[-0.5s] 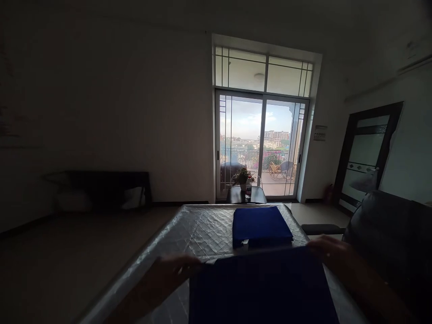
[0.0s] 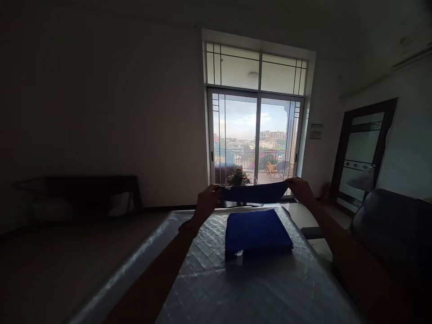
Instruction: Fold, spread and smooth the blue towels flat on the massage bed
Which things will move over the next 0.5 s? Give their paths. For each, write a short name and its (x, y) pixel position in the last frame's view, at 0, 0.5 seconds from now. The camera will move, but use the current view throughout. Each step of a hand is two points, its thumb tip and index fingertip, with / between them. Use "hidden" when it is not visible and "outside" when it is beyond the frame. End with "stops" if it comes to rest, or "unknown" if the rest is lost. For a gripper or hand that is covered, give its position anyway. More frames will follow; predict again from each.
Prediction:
folded blue towel: (255, 193) (257, 229)
left hand: (222, 190)/(222, 190) (230, 249)/(233, 248)
right hand: (287, 184)/(284, 183) (287, 242)/(283, 241)

